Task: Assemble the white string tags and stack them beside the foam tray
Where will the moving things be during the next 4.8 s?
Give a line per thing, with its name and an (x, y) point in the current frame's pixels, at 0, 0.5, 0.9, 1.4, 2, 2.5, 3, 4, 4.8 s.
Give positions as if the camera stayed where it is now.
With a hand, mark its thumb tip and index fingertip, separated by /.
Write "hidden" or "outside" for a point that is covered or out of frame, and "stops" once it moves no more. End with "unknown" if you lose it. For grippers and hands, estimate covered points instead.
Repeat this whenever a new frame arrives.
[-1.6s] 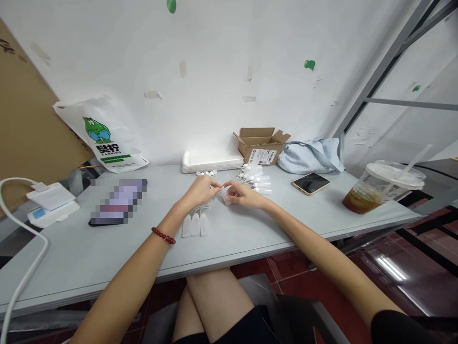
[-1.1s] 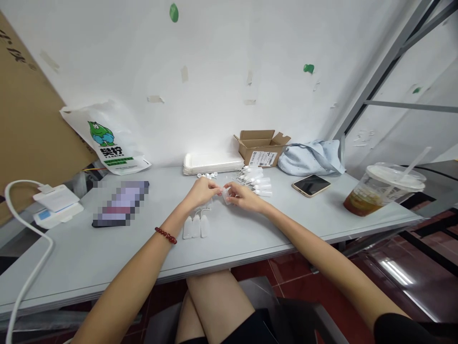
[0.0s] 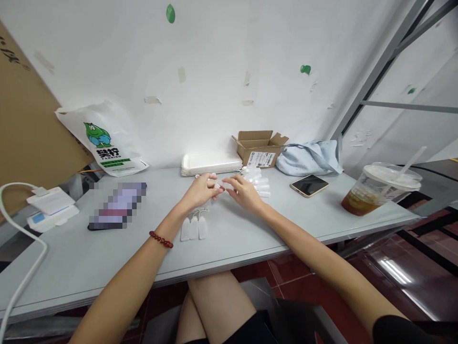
left hand: (225, 189)/(219, 180) (228, 189)/(222, 189) (226, 188)/(223, 189) (227, 179)/(223, 191) (228, 180)/(224, 188) (230, 184)/(225, 186) (230, 185)/(224, 185) (224, 176)/(222, 188) (229, 186)/(226, 188)
right hand: (229, 189)/(222, 182) (235, 185)/(221, 184) (238, 187)/(220, 184) (236, 184)/(221, 181) (236, 184)/(224, 180) (235, 183)/(225, 180) (234, 184)/(225, 180) (232, 182)/(225, 180) (232, 179)/(233, 188)

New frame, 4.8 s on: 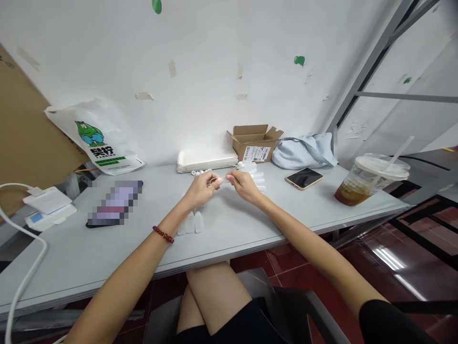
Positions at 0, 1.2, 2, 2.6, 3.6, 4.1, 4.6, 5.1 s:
small translucent plastic bottle: (225, 180) (255, 158) (248, 167) hidden hidden hidden hidden hidden
small translucent plastic bottle: (202, 198) (202, 198) (202, 198) (202, 198) (211, 182) (214, 184) (219, 182) (221, 182)
small white cap: (218, 181) (249, 160) (241, 166) hidden hidden hidden hidden hidden
small white cap: hidden (191, 177) (187, 180) (192, 174) (207, 173) (209, 177) (210, 176) (214, 179)
left hand: (223, 181)/(221, 183) (191, 179)/(196, 176) (188, 181)/(191, 179) (196, 174)/(193, 177) (210, 178)/(208, 176) (212, 183)/(211, 180) (214, 182)/(211, 178) (220, 180)/(211, 180)
right hand: (226, 174)/(228, 183) (252, 159)/(252, 156) (246, 164)/(239, 161) (212, 197)/(205, 193) (217, 194)/(213, 195) (220, 194)/(216, 194) (222, 180)/(224, 178) (220, 175)/(226, 183)

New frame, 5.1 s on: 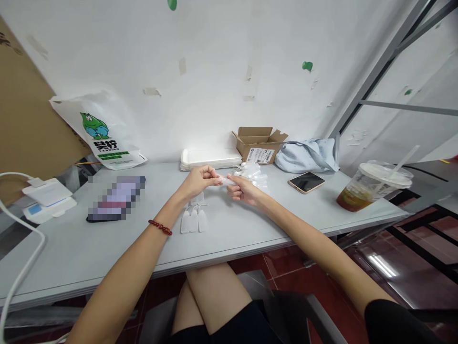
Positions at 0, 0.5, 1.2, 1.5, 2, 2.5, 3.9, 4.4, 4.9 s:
left hand: (226, 180)/(216, 179) (226, 183)/(223, 181) (224, 180)/(216, 173) (225, 176)/(220, 177) (226, 178)/(221, 170) (226, 176)/(220, 168) (228, 178)/(224, 181) (226, 171)/(222, 183) (226, 178)/(224, 179)

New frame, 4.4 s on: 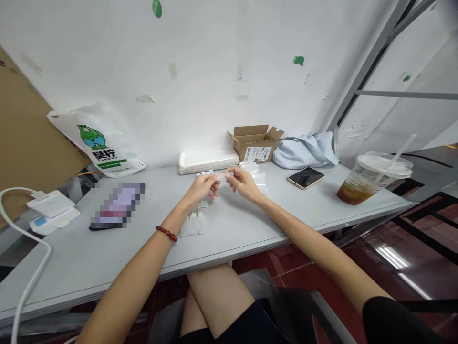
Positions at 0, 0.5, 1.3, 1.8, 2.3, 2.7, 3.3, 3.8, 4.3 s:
small translucent plastic bottle: (224, 178) (226, 178) (227, 177) (234, 167) (256, 159) (254, 159) (248, 167) hidden hidden
small white cap: (218, 178) (220, 178) (220, 177) (228, 168) (250, 159) (247, 160) (241, 165) hidden hidden
left hand: (222, 172)/(219, 184) (222, 179)/(221, 180) (223, 175)/(220, 188) (209, 174)/(212, 176) (197, 179)/(206, 178) (198, 180)/(205, 181) (195, 182)/(202, 182) (201, 172)/(206, 171) (202, 173)/(206, 172)
right hand: (224, 174)/(225, 175) (226, 171)/(235, 179) (229, 170)/(234, 178) (237, 162)/(238, 166) (253, 161)/(251, 156) (253, 160)/(249, 156) (243, 163)/(240, 160) (209, 227)/(198, 224) (209, 224)/(203, 226)

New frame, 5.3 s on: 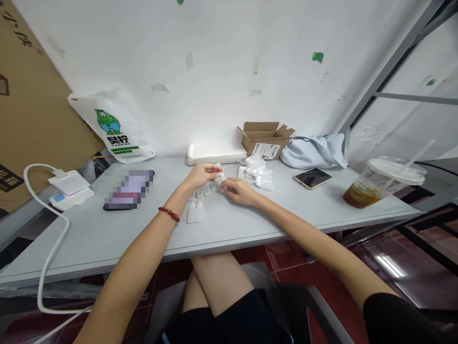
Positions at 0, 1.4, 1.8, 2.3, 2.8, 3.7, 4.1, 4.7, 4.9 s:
small translucent plastic bottle: (222, 181) (228, 176) (230, 175) (230, 176) (231, 175) (232, 177) stops
small white cap: (220, 170) (223, 169) (224, 167) (224, 169) (224, 168) (225, 173) (226, 172) (226, 174) (228, 176)
left hand: (225, 174)/(224, 171) (227, 166)/(219, 166) (228, 165)/(220, 166) (230, 168)/(219, 168) (227, 170)/(219, 164) (230, 173)/(220, 170) (229, 172)/(221, 169) (231, 173)/(222, 170) (232, 176)/(225, 170)
right hand: (226, 191)/(221, 190) (230, 175)/(233, 175) (232, 171)/(235, 172) (230, 172)/(232, 173) (232, 171)/(235, 170) (232, 173)/(235, 172) stops

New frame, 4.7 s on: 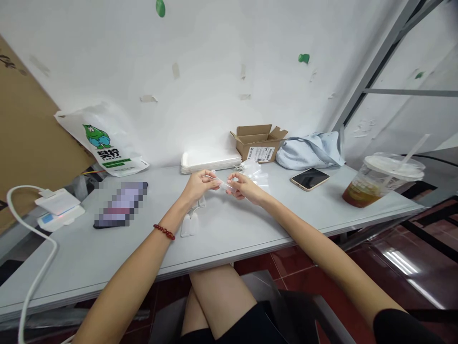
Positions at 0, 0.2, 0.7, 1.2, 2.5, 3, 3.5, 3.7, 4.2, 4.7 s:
left hand: (224, 181)/(215, 178) (225, 184)/(218, 178) (225, 178)/(220, 180) (227, 183)/(219, 178) (219, 177)/(214, 172) (221, 175)/(217, 174) (224, 179)/(217, 172) (224, 176)/(219, 172) (224, 182)/(224, 173) (224, 175)/(224, 183)
right hand: (225, 181)/(230, 180) (227, 178)/(231, 182) (227, 176)/(230, 180) (229, 177)/(230, 181) (222, 177)/(228, 180) (225, 172)/(230, 178) (227, 170)/(234, 178) (226, 172)/(232, 179) (226, 174)/(233, 182) (230, 169)/(232, 174)

